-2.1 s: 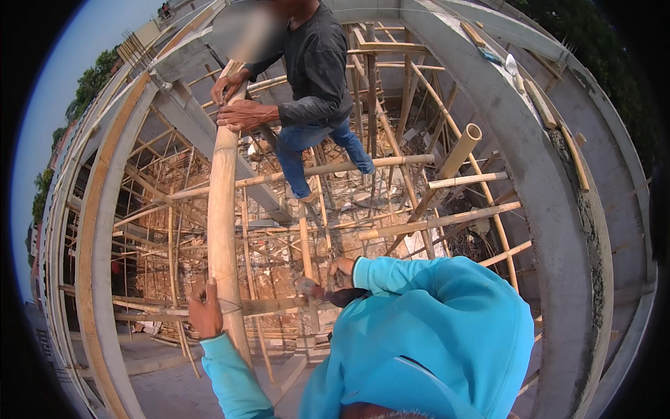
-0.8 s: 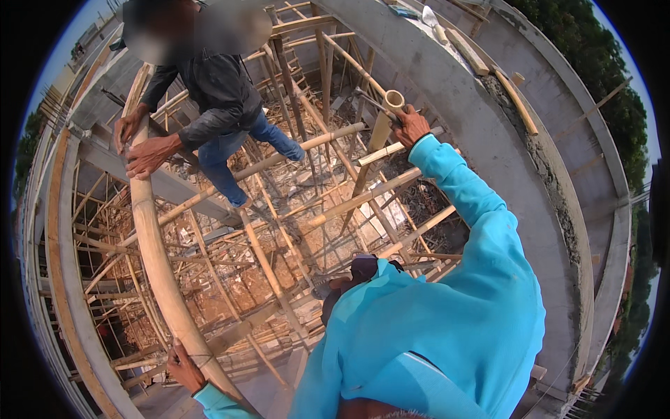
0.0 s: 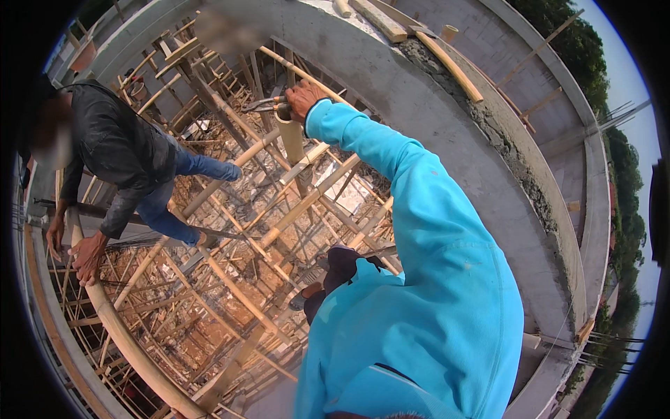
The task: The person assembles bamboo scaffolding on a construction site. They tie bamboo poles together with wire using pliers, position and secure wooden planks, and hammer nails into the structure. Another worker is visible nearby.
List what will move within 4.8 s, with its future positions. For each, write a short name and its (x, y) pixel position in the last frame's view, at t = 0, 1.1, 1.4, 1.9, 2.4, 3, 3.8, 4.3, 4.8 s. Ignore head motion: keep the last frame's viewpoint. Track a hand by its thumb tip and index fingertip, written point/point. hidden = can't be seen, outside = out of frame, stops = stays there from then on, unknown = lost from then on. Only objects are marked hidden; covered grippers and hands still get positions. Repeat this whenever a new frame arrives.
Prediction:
metal pliers: (268, 105) (276, 94) (286, 91) (294, 89) (294, 99) (281, 110) (318, 15) outside outside
left hand: (173, 401)/(174, 405) (170, 382)/(156, 397) (171, 382)/(160, 398) (175, 382)/(169, 399) (175, 382)/(169, 395) (162, 362)/(149, 377) (302, 117)/(296, 121) (305, 130)/(299, 129) (308, 127)/(303, 130)
right hand: (294, 101)/(295, 98) (291, 109)/(295, 98) (296, 108)/(299, 96) (308, 111)/(300, 94) (305, 113)/(301, 103) (299, 124)/(297, 111) (320, 37)/(329, 27) outside outside

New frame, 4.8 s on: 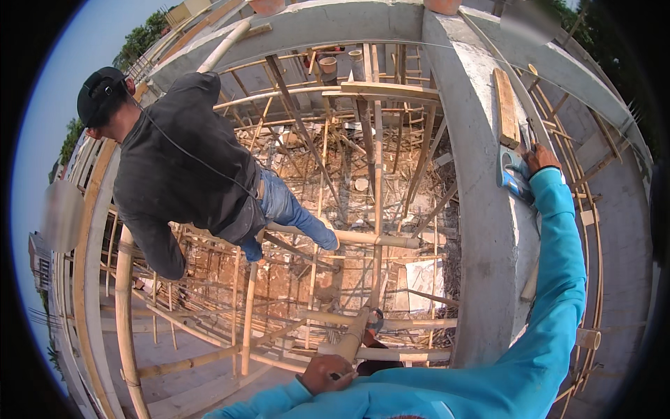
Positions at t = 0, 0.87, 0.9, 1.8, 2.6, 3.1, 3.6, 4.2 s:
metal pliers: (532, 139) (544, 132) (540, 128) (301, 352) (311, 371) (399, 296) (474, 76) (481, 78)
left hand: (353, 376)/(348, 373) (377, 365)/(368, 361) (377, 364)/(368, 360) (361, 361)/(364, 337) (262, 306)/(269, 302) (353, 368)/(350, 358) stops
right hand: (528, 153)/(536, 149) (547, 141)/(546, 142) (544, 144)/(543, 144) (398, 332)/(393, 321) (381, 334)/(371, 323) (420, 252)/(416, 241) (474, 92)/(478, 89) (483, 91)/(485, 90)

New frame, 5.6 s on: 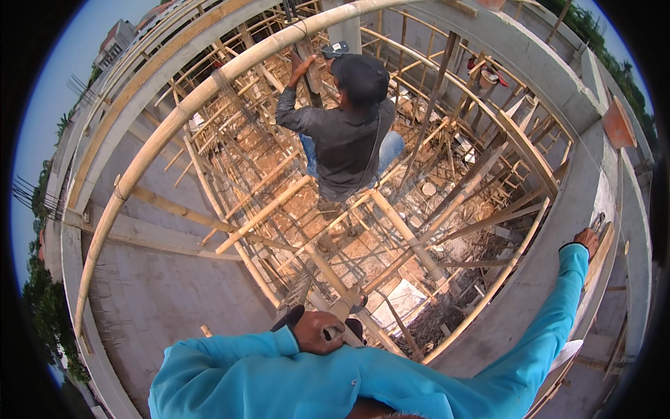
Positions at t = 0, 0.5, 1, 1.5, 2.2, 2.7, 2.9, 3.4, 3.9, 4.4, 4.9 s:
metal pliers: (597, 224) (597, 225) (596, 228) (589, 242) stops
short wooden plank: (601, 257) (601, 257) (601, 257) (601, 257) (601, 257) (601, 257) (601, 257) (601, 257) (598, 254) (601, 255) (636, 239)
left hand: (341, 337)/(341, 331) (344, 337)/(344, 330) (355, 335)/(355, 330) (374, 329)/(379, 312) (369, 328)/(369, 317) (340, 294)/(342, 292) (243, 222)/(240, 213) (154, 150)/(147, 138) (150, 154)/(143, 145) (150, 163)/(142, 154) (155, 160)/(147, 149)
right hand: (585, 234)/(587, 234) (587, 237)/(589, 232) (571, 236)/(580, 229) (332, 306)/(352, 295) (343, 308)/(362, 304) (347, 305)/(366, 296) (334, 305)/(355, 300) (450, 304)/(469, 302) (585, 270)/(592, 280) (586, 273)/(591, 276) (616, 275)/(618, 272)

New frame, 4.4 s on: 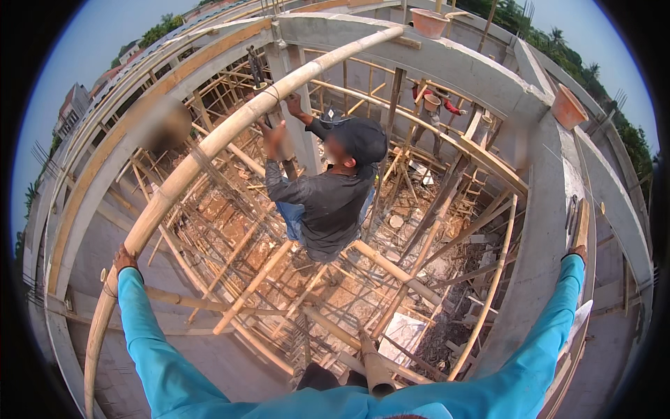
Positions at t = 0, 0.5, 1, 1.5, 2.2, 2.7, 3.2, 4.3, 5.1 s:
short wooden plank: (582, 227) (609, 201) (510, 114) (235, 221) (282, 194) (202, 275) (144, 299) hidden hidden
left hand: (133, 252)/(122, 243) (141, 250)/(129, 238) (146, 247)/(135, 231) (145, 248)/(134, 229) (145, 250)/(133, 230) (146, 250)/(136, 230) (135, 259)/(128, 233) (151, 252)/(140, 231) (158, 243)/(143, 222)
right hand: (574, 248)/(579, 248) (601, 238)/(602, 234) (480, 293)/(462, 226) (226, 280)/(240, 239) (272, 245)/(291, 228) (212, 298)/(216, 285) (160, 312)/(162, 300) (172, 298)/(174, 287) (217, 292)/(219, 282)

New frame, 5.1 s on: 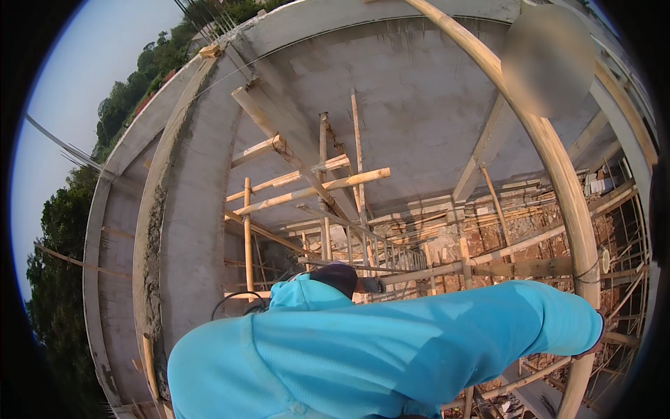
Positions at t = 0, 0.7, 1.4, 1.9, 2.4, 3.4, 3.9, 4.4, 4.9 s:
short wooden plank: hidden outside (617, 330) (602, 328) (504, 216) (162, 195) (164, 193) (164, 197) (166, 199)
left hand: (562, 371)/(590, 361) (580, 341)/(600, 327) (602, 358)/(599, 323) (614, 333)/(619, 295) (507, 227)/(510, 194) (152, 182)/(153, 179) (154, 181)/(157, 187) (155, 184)/(161, 190) (156, 187)/(162, 194)
right hand: (489, 331)/(494, 336) outside (580, 339)/(596, 358) (601, 343)/(597, 355) (604, 337)/(599, 355) unknown

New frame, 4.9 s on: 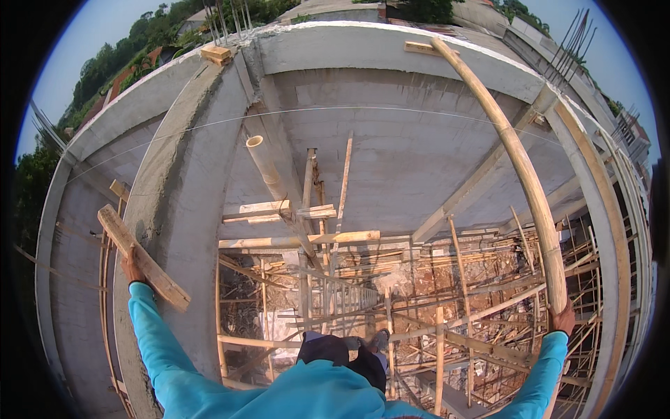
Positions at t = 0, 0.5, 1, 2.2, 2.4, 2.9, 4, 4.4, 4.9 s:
short wooden plank: (142, 260) (138, 252) (175, 196) (572, 263) (574, 261) (600, 291) hidden hidden hidden
left hand: (130, 245)/(136, 249) (135, 227)/(141, 230) (177, 180)/(182, 182) (579, 252)/(569, 251) (581, 254)/(568, 250) (558, 274)/(548, 265) (543, 330)/(559, 318) (546, 322)/(560, 317) (546, 322)/(557, 313)
right hand: (550, 308)/(569, 296) (547, 308)/(564, 300) (543, 305)/(559, 302) (561, 309)/(569, 296) (562, 311)/(569, 296) (574, 316)/(577, 307) unknown

